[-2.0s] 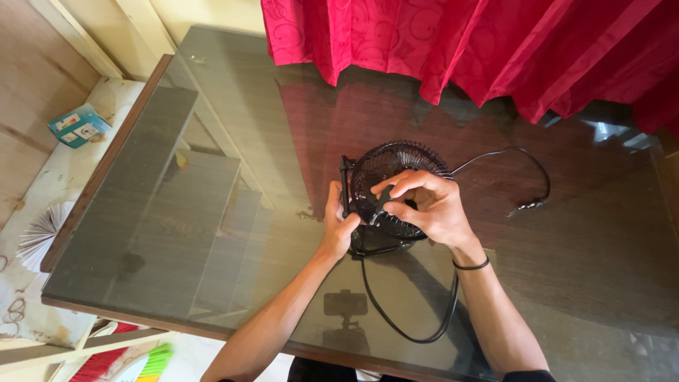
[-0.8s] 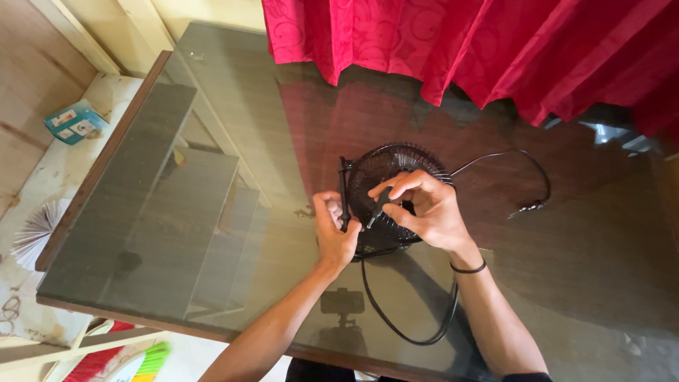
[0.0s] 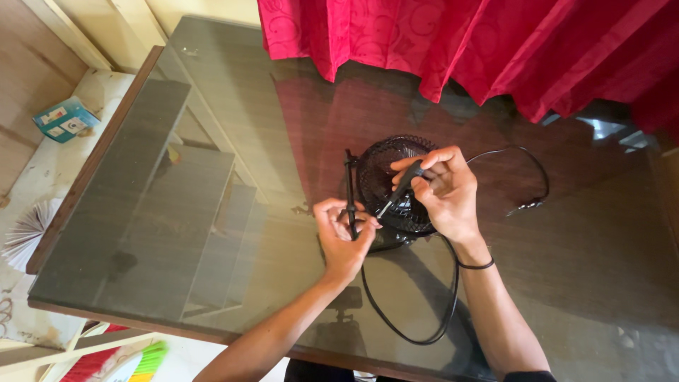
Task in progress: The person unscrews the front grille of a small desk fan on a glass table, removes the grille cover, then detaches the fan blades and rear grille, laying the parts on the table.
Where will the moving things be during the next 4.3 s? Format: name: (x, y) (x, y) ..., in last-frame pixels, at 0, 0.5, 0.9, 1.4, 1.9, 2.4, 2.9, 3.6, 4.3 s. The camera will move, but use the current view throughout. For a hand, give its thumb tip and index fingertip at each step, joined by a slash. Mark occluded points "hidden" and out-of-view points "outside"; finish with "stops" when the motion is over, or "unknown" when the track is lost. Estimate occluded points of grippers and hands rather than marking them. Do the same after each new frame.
black-handled screwdriver: (399, 190) (391, 194) (389, 197) (388, 198) (382, 202) stops
left hand: (374, 223)/(349, 208) (374, 224)/(367, 215) (372, 225)/(366, 219) (370, 224)/(364, 218) (367, 222)/(361, 216) stops
right hand: (416, 180)/(426, 164) (405, 189)/(414, 176) (401, 192)/(410, 179) (393, 199)/(407, 187) (396, 196)/(388, 183) stops

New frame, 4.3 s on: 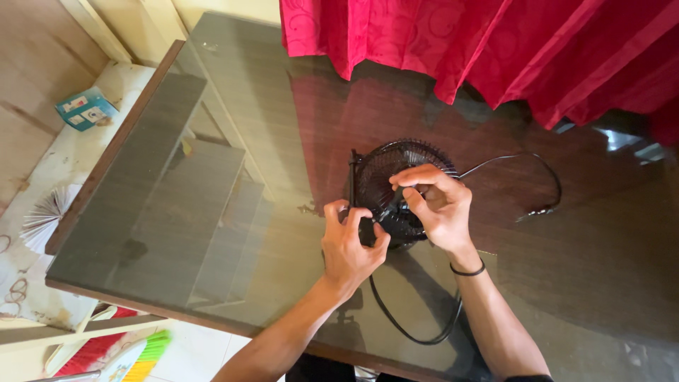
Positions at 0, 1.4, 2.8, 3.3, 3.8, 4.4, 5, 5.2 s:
black-handled screwdriver: (394, 203) (391, 203) (395, 204) (423, 204) (429, 249) (428, 258) stops
left hand: (375, 224)/(366, 213) (374, 224)/(367, 218) (420, 261)/(416, 258) (358, 192)/(351, 177) (366, 198)/(359, 180) (358, 197)/(351, 176) (396, 202)/(370, 161) (397, 203)/(376, 163)
right hand: (406, 190)/(403, 181) (407, 189)/(403, 180) (409, 189)/(405, 180) (445, 186)/(449, 174) (452, 242)/(451, 237) (454, 241)/(456, 233) (420, 239)/(472, 175) (426, 239)/(482, 173)

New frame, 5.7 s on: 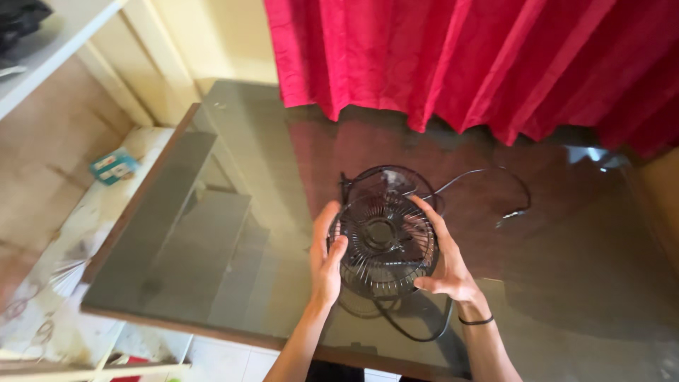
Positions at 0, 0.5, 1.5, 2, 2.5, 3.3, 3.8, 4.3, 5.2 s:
black desk fan body with blades and cord: (388, 196) (388, 196) (388, 196) (388, 196) (388, 196) (384, 192) (370, 199) (373, 200) (377, 199)
round black front grille: (382, 242) (297, 257) (267, 215) stops
left hand: (345, 239)/(333, 208) (259, 270)/(240, 246) (242, 214)/(222, 199) (238, 213)/(218, 198) (343, 212)/(330, 195) (342, 211)/(344, 193) (350, 226)/(339, 210) (358, 222)/(335, 201) (370, 248)/(360, 236)
right hand: (412, 284)/(418, 201) (312, 291)/(316, 221) (261, 250)/(279, 187) (276, 246)/(284, 205) (437, 208)/(444, 200) (417, 210)/(428, 180) (400, 211)/(402, 174) (390, 223)/(394, 184) (428, 242)/(425, 230)

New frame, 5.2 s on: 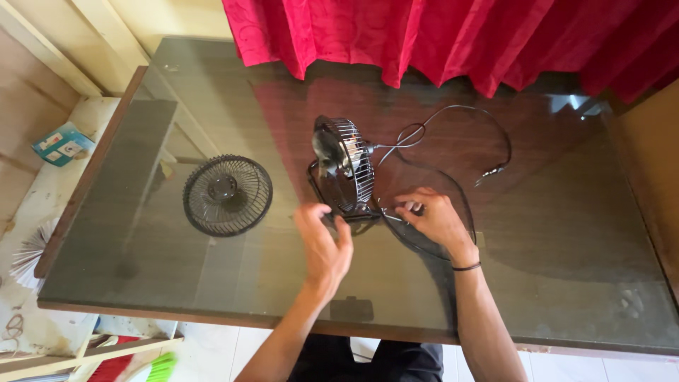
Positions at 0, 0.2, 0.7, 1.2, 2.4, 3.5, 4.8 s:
left hand: (339, 220)/(327, 209) (359, 220)/(348, 215) (349, 218)/(342, 215) (350, 220)/(343, 217) (317, 236)/(339, 227) (261, 220)/(261, 196) (250, 203)/(206, 180)
right hand: (400, 209)/(396, 196) (391, 210)/(385, 195) (386, 210)/(375, 197) (384, 203)/(374, 197) (318, 265)/(311, 255) (279, 225)/(269, 220) (275, 194)/(273, 189)

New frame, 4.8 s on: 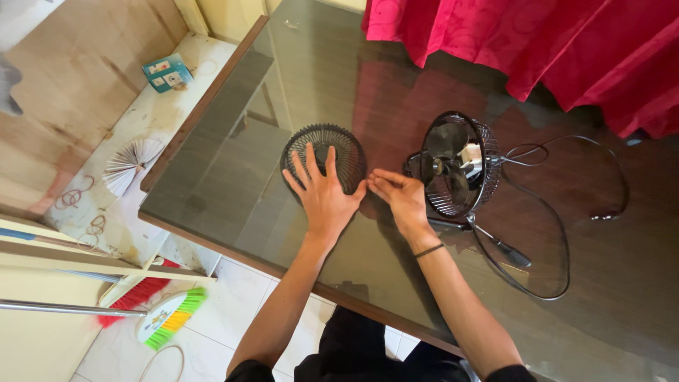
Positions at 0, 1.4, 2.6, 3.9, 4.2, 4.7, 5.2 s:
round black front grille: (324, 162) (292, 147) (292, 149) (310, 150) stops
left hand: (362, 183)/(330, 148) (260, 174)/(267, 157) (282, 171)/(270, 156) (326, 168)/(299, 152) (339, 171)/(320, 154) (345, 174)/(327, 156) (337, 175)/(320, 145)
right hand: (380, 180)/(376, 173) (330, 172)/(325, 163) (350, 169)/(347, 156) (356, 157)/(354, 154) (358, 141)/(353, 135) (358, 146)/(355, 140) (355, 146)/(351, 140)

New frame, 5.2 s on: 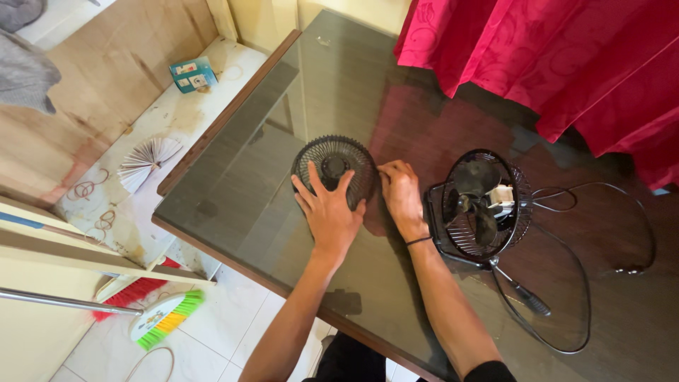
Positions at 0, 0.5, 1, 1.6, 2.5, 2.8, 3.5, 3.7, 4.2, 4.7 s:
black desk fan body with blades and cord: (482, 207) (482, 207) (482, 207) (482, 207) (482, 221) (493, 224) (501, 224) (504, 224) (503, 222) (499, 221)
round black front grille: (334, 173) (326, 165) (326, 161) (330, 166) stops
left hand: (363, 201)/(349, 169) (360, 186)/(340, 162) (357, 184)/(337, 157) (450, 184)/(441, 157) (434, 197)/(435, 188) (442, 214)/(437, 208) (468, 218)/(466, 206) (472, 215)/(468, 198) (484, 222)/(489, 199) (483, 223)/(481, 197)
right hand: (383, 172)/(379, 165) (375, 168)/(376, 156) (376, 186)/(379, 172) (526, 252)/(557, 226) (538, 252)/(553, 230) (566, 245)/(573, 226) (531, 269)/(525, 255) (539, 268)/(543, 250) (541, 267)/(552, 240) (550, 274)/(560, 244)

